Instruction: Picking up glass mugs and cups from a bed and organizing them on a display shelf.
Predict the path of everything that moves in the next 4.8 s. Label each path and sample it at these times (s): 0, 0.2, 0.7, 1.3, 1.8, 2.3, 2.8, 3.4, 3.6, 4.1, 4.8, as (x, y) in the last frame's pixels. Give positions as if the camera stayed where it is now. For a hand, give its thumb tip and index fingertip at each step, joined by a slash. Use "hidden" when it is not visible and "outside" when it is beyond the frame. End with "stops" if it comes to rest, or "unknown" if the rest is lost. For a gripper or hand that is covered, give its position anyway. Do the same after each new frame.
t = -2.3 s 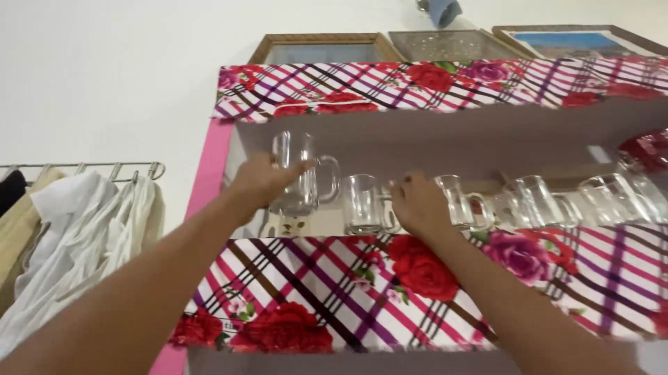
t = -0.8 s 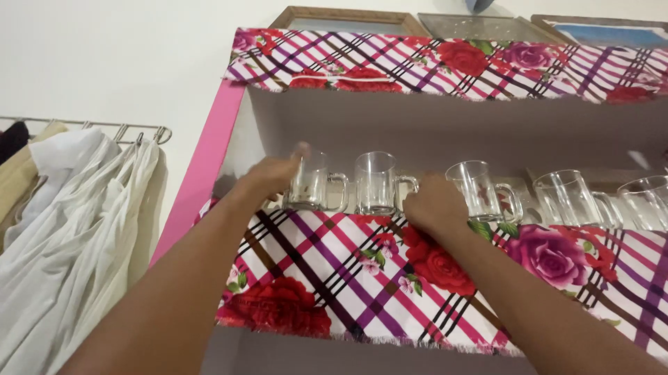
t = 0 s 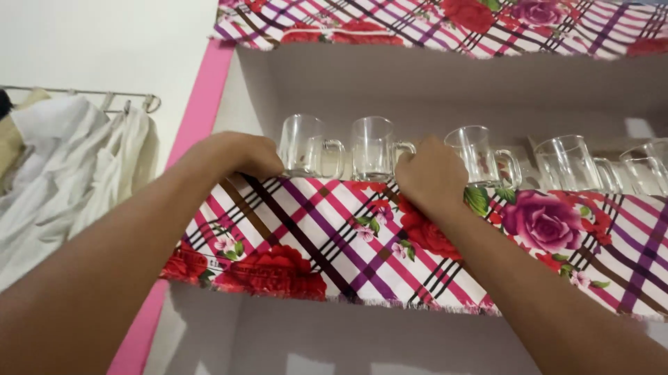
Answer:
small black mobile phone: hidden hidden (293, 156) (433, 329) outside outside outside outside stops
left hand: (273, 176)/(262, 181) (277, 170)/(260, 168) (277, 145)/(269, 137) (402, 304)/(395, 306) outside outside/(473, 374) outside outside (511, 370)/(518, 369) (484, 273)/(469, 260) (473, 184)/(470, 174)
right hand: (408, 154)/(421, 156) (405, 152)/(417, 149) (344, 226)/(365, 225) (446, 347)/(446, 302) outside (520, 359)/(512, 358) outside outside (530, 367)/(530, 359) (481, 268)/(492, 253) (498, 151)/(517, 159)

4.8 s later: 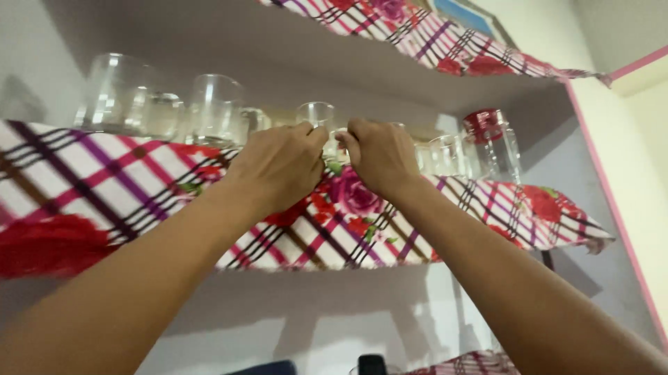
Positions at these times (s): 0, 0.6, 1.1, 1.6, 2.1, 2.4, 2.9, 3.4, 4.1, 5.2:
clear glass mug with handle: (386, 142) (386, 142) (386, 142) (386, 142) (386, 142) (386, 142) (386, 142) (356, 132) (366, 129) (369, 130)
clear glass mug with handle: (447, 156) (447, 156) (403, 136) (406, 139) (407, 142) (408, 137) (430, 140) stops
left hand: (313, 158)/(311, 149) (379, 105)/(366, 104) (415, 154)/(392, 121) (406, 152)/(381, 138) (402, 153)/(373, 146) (407, 154)/(371, 145) (397, 115)/(378, 105) (339, 152)/(305, 103) (360, 150)/(327, 110) (369, 146)/(334, 100)
right hand: (338, 131)/(353, 139) (426, 102)/(432, 104) (417, 155)/(419, 147) (427, 150)/(431, 144) (426, 155)/(429, 152) (429, 154)/(435, 140) (422, 127)/(431, 126) (355, 144)/(363, 159) (382, 141)/(382, 145) (386, 139)/(390, 143)

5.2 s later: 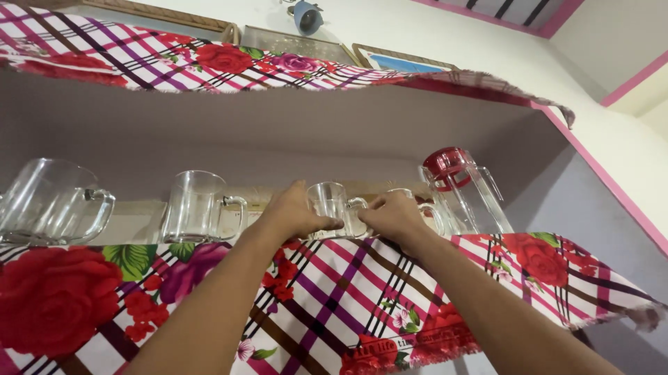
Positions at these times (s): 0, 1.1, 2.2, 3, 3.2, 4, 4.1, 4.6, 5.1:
clear glass mug with handle: hidden outside outside outside outside outside outside outside (7, 197)
clear glass mug with handle: (48, 202) (48, 202) (48, 202) (59, 201) (58, 198) (113, 200) (111, 202) (100, 204) (86, 204)
clear glass mug with handle: (194, 206) (223, 210) (237, 204) (194, 203) stops
left hand: (340, 225)/(299, 183) (257, 222)/(214, 211) (273, 218)/(241, 210) (114, 205)/(63, 171) (120, 211)/(81, 204) (169, 211)/(120, 212) (170, 211)/(120, 207) (153, 192)/(105, 205) (75, 216)/(17, 189)
right hand: (361, 214)/(369, 217) (269, 225)/(283, 230) (281, 217)/(296, 227) (162, 184)/(181, 195) (134, 212)/(158, 225) (174, 206)/(187, 220) (169, 206)/(184, 223) (177, 201)/(202, 207) (111, 152)/(140, 142)

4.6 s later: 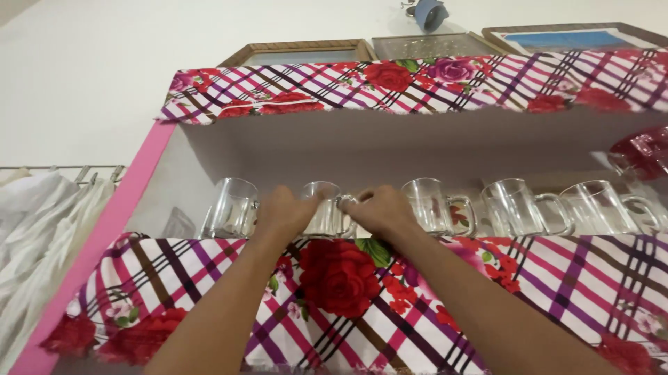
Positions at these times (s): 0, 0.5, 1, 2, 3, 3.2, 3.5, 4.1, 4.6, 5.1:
clear glass mug with handle: (231, 208) (253, 207) (262, 212) (272, 206) (272, 206) (272, 206) (272, 206) (272, 206) (272, 206) hidden
clear glass mug with handle: (427, 206) (427, 206) (427, 206) (427, 206) (436, 202) (432, 204) (430, 207) (443, 203) (448, 208) (430, 206)
clear glass mug with handle: (511, 207) (511, 207) (511, 207) (511, 207) (491, 202) (491, 203) (492, 206) (488, 203) (494, 207) (480, 205)
clear glass mug with handle: (597, 207) (597, 207) (597, 207) (597, 207) (597, 207) (597, 207) (597, 207) (597, 207) (597, 207) (565, 205)
left hand: (327, 198)/(292, 210) (272, 220)/(235, 201) (283, 219)/(255, 228) (450, 182)/(429, 155) (439, 233)/(403, 191) (437, 234)/(398, 190) (434, 235)/(397, 194) (447, 227)/(403, 180) (453, 230)/(410, 191) (442, 222)/(397, 185)
right hand: (347, 205)/(363, 209) (305, 168)/(322, 157) (368, 182)/(394, 195) (454, 178)/(471, 194) (508, 207)/(523, 219) (509, 208)/(525, 220) (511, 210)/(528, 221) (514, 210)/(531, 221) (519, 210)/(537, 223) (592, 210)/(610, 201)

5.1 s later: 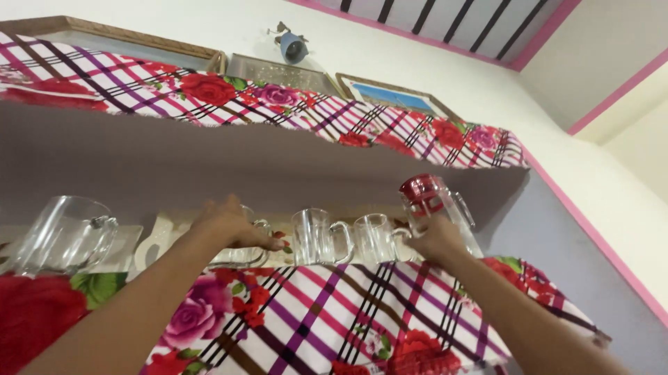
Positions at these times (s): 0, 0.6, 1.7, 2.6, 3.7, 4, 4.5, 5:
clear glass mug with handle: (65, 235) (65, 235) (65, 235) (65, 235) (65, 235) (65, 235) (85, 230) (97, 224)
clear glass mug with handle: (239, 235) (225, 232) (229, 233) (243, 237) (259, 237) (258, 237) (247, 233) (247, 233)
clear glass mug with handle: (313, 236) (313, 236) (313, 236) (316, 236) (323, 236) (325, 237) (336, 236) (336, 236)
clear glass mug with handle: (375, 239) (375, 234) (380, 236) (391, 237) stops
left hand: (278, 250)/(243, 208) (266, 247)/(222, 199) (267, 250)/(225, 201) (278, 251)/(233, 205) (290, 248)/(249, 208) (297, 249)/(250, 206) (156, 239)/(113, 194) (166, 239)/(134, 214)
right hand: (404, 242)/(417, 234) (406, 245)/(424, 246) (411, 247)/(429, 247) (339, 245)/(359, 253) (346, 245)/(371, 252) (343, 236)/(370, 255) (272, 205)/(288, 211) (273, 207)/(287, 219)

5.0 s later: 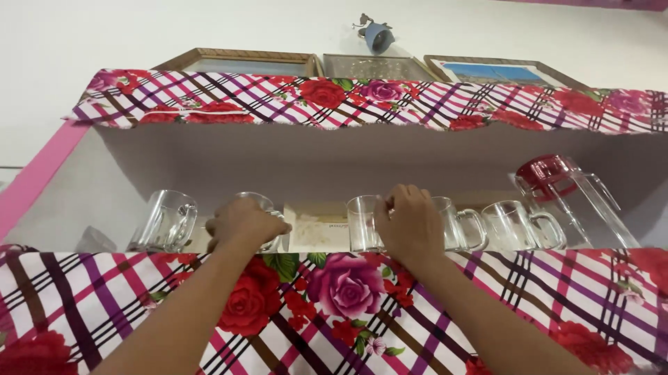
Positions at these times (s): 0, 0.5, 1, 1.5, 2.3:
clear glass mug with handle: (164, 221) (164, 221) (164, 221) (164, 221) (208, 224)
clear glass mug with handle: (254, 219) (279, 219) (288, 217) (293, 227) (293, 227)
left hand: (287, 230)/(260, 209) (315, 222)/(287, 209) (325, 221)/(292, 211) (301, 189)/(263, 205) (242, 231)/(203, 226)
right hand: (378, 199)/(392, 209) (386, 202)/(399, 213) (387, 201)/(400, 208) (372, 193)/(388, 204) (315, 217)/(345, 242)

